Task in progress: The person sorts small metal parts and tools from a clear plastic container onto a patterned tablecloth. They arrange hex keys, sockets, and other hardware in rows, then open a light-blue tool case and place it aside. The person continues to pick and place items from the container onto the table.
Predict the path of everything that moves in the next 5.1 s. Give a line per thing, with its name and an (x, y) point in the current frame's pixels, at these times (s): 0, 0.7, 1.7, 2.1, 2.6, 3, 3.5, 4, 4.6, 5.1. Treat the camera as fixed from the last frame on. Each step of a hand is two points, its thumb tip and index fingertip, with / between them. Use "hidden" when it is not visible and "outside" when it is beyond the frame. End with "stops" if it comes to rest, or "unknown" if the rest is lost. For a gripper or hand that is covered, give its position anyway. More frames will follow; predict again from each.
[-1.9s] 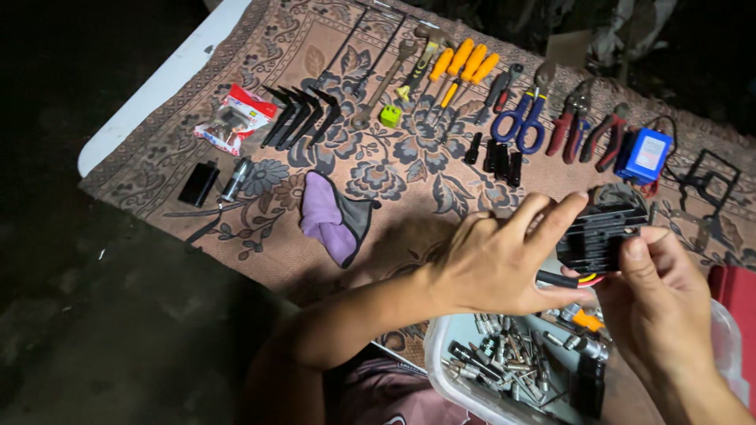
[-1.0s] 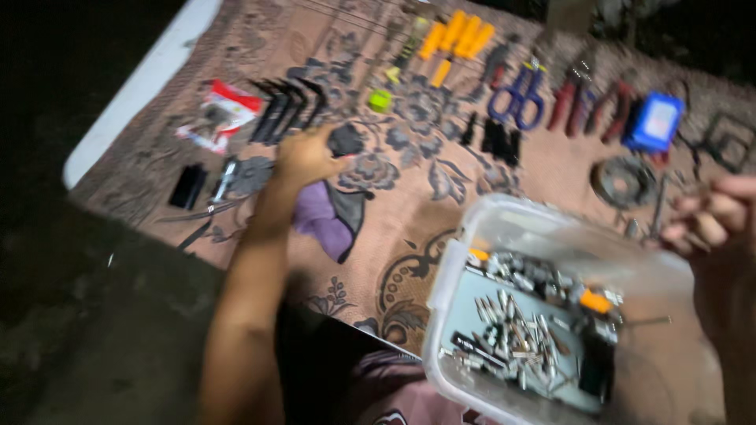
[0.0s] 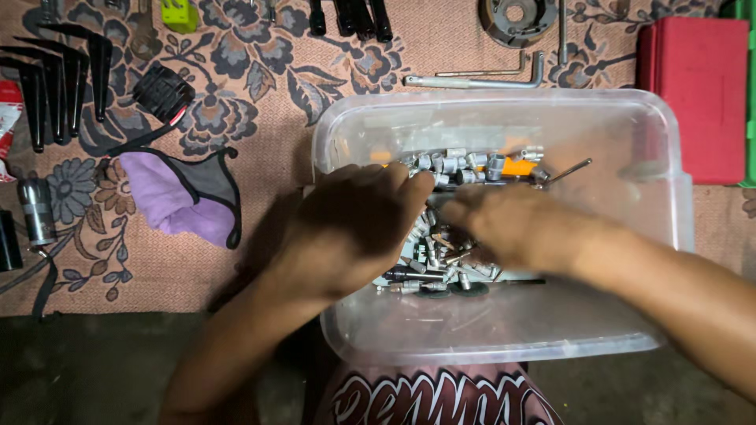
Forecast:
light-blue tool case: (455, 246) (455, 246) (455, 246) (455, 246) (455, 246) (455, 246) (476, 260) (465, 254) (469, 234) (491, 245)
left hand: (403, 203)/(410, 187) (406, 209)/(423, 188) (440, 217)/(440, 189) (434, 219)/(437, 186) (426, 213)/(415, 221) (426, 222)/(412, 215) (448, 201)/(405, 206) (439, 225)/(411, 205) (434, 261)/(420, 219) (454, 241)/(456, 227)
right hand: (473, 263)/(446, 218) (428, 225)/(420, 214) (401, 294)/(385, 290) (414, 287)/(396, 282) (502, 228)/(475, 195) (508, 231)/(500, 208) (514, 233)/(507, 218) (508, 225)/(497, 209) (507, 255)/(480, 216) (521, 260)/(481, 216)

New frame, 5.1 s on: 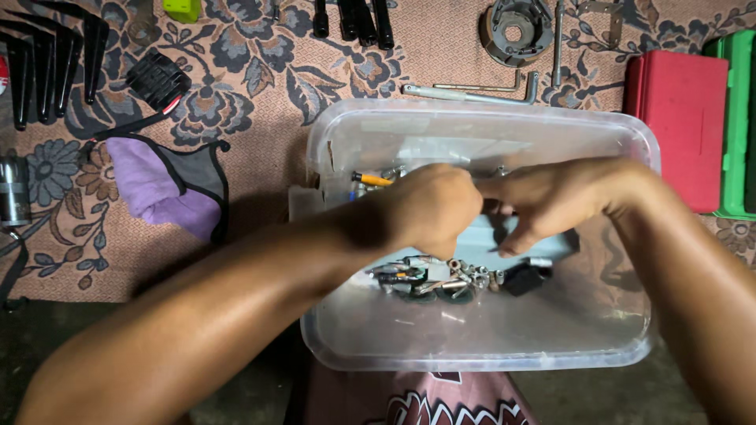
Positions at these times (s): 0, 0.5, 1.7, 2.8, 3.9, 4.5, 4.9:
light-blue tool case: (478, 242) (546, 270) (521, 248) (559, 301) (649, 404) outside outside
left hand: (443, 238)/(446, 224) (466, 277)/(476, 252) (458, 277)/(454, 241) (470, 273)/(466, 229) (444, 247)/(438, 206) (454, 235)/(497, 164) (462, 253)/(499, 180)
right hand: (506, 259)/(471, 215) (476, 237)/(443, 223) (469, 225)/(445, 223) (478, 185)/(482, 205) (601, 239)/(555, 227) (566, 279)/(538, 268) (556, 285)/(508, 279)

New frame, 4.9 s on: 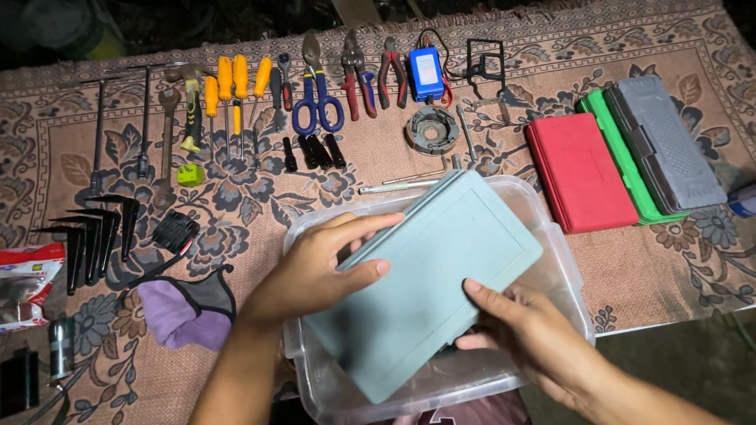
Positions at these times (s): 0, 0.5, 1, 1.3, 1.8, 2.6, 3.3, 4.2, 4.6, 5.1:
light-blue tool case: (423, 283) (436, 295) (470, 307) (450, 304) (443, 277) (412, 156) (403, 204) (368, 172) (377, 165) (371, 142)
small silver socket: hidden hidden hidden hidden hidden hidden (513, 270) (483, 215) (489, 213) (457, 258)
left hand: (384, 267)/(395, 216) (382, 249)/(406, 258) (389, 253)/(404, 263) (351, 228)/(381, 228) (331, 209)/(376, 206) (303, 206)/(311, 150) (323, 230)/(340, 191) (301, 206)/(310, 180) (305, 199)/(309, 176) (300, 161)/(311, 149)
right hand: (475, 280)/(454, 297) (514, 278)/(466, 268) (580, 283)/(542, 285) (571, 281)/(534, 274) (551, 224)/(517, 221) (524, 49)/(492, 78) (464, 149)/(476, 112) (479, 229)/(488, 210) (476, 228)/(492, 208) (467, 271)/(469, 258)

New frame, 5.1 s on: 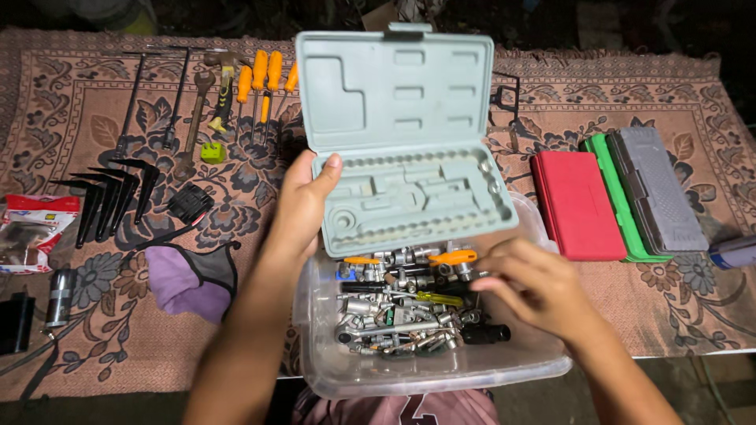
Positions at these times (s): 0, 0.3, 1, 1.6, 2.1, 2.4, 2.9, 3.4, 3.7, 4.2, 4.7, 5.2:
light-blue tool case: (404, 151) (407, 155) (415, 160) (416, 162) (414, 159) (430, 209) (455, 209) (610, 133) (612, 191) (603, 193) (580, 190) (580, 190)
black deep socket: hidden hidden hidden hidden hidden hidden hidden (364, 285) (364, 285) (364, 285) (364, 285) (349, 289)
small silver socket: (484, 166) (484, 166) (484, 166) (466, 256) hidden hidden hidden hidden hidden hidden hidden hidden
left hand: (337, 157)/(347, 148) (340, 165)/(347, 150) (345, 167)/(351, 154) (344, 169)/(352, 154) (342, 170)/(342, 145) (335, 174)/(347, 155) (348, 204)/(363, 144) (319, 164)/(353, 144) (325, 166)/(357, 152) (326, 159)/(357, 147) (354, 176)/(373, 173) (349, 180)/(365, 184)
right hand: (477, 282)/(481, 269) (508, 216)/(517, 207) (503, 210)/(499, 195) (490, 267)/(471, 249) (503, 262)/(508, 240) (603, 156)/(550, 155) (557, 181)/(528, 150) (650, 202)/(649, 219) (633, 240)/(625, 240) (633, 245)/(621, 257) (638, 236)/(632, 254) (375, 293)/(373, 288)

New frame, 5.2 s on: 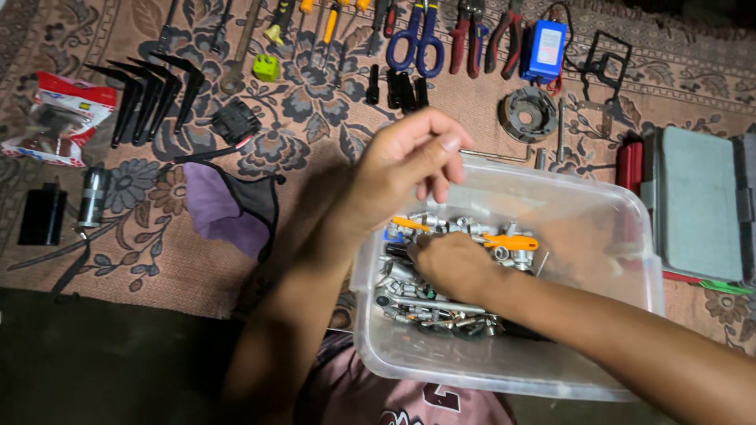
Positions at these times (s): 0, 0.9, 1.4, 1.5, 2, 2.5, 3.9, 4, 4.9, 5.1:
black deep socket: (399, 251) (469, 174) (467, 75) (420, 51) (380, 77) stops
black deep socket: hidden hidden hidden hidden hidden hidden (528, 202) (528, 205) (401, 78) (471, 157)
left hand: (450, 141)/(465, 148) (420, 160)/(428, 87) (457, 119)/(481, 35) (414, 95)/(422, 20) (384, 97)/(388, 47) (502, 178)/(498, 172) (516, 247)/(582, 154) (515, 251)/(577, 159) (406, 115)/(406, 56) (448, 182)/(478, 137)
right hand: (425, 260)/(422, 255) (475, 163)/(476, 155) (504, 93)/(491, 114) (525, 119)/(509, 126) (538, 181)/(536, 173) (491, 227)/(483, 214) (541, 181)/(550, 151) (545, 180)/(554, 147) (500, 217)/(490, 221) (518, 173)/(474, 207)

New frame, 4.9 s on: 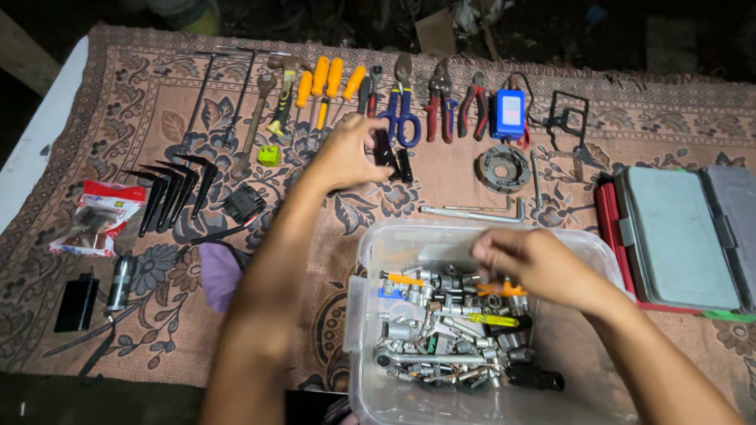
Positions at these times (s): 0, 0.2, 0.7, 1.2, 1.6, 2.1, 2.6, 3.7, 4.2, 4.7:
black deep socket: (382, 145) (439, 207) (460, 240) (378, 153) (377, 157) (375, 162) stops
black deep socket: hidden hidden hidden hidden hidden hidden (488, 291) hidden hidden (396, 165)
left hand: (389, 175)/(383, 127) (421, 232)/(445, 189) (447, 261)/(460, 231) (374, 176)/(369, 139) (399, 152)/(388, 128) (461, 284)/(463, 274) (472, 315)/(498, 260) (417, 179)/(416, 146) (456, 169)/(458, 142) (469, 266)/(463, 254)
right hand: (481, 256)/(476, 261) (489, 214)/(457, 250) (463, 296)/(462, 295) (473, 314)/(475, 300) (516, 298)/(506, 289) (492, 322)/(497, 326) (506, 292)/(491, 273) (504, 275)/(499, 270) (508, 277)/(511, 284) (503, 285)/(501, 278)

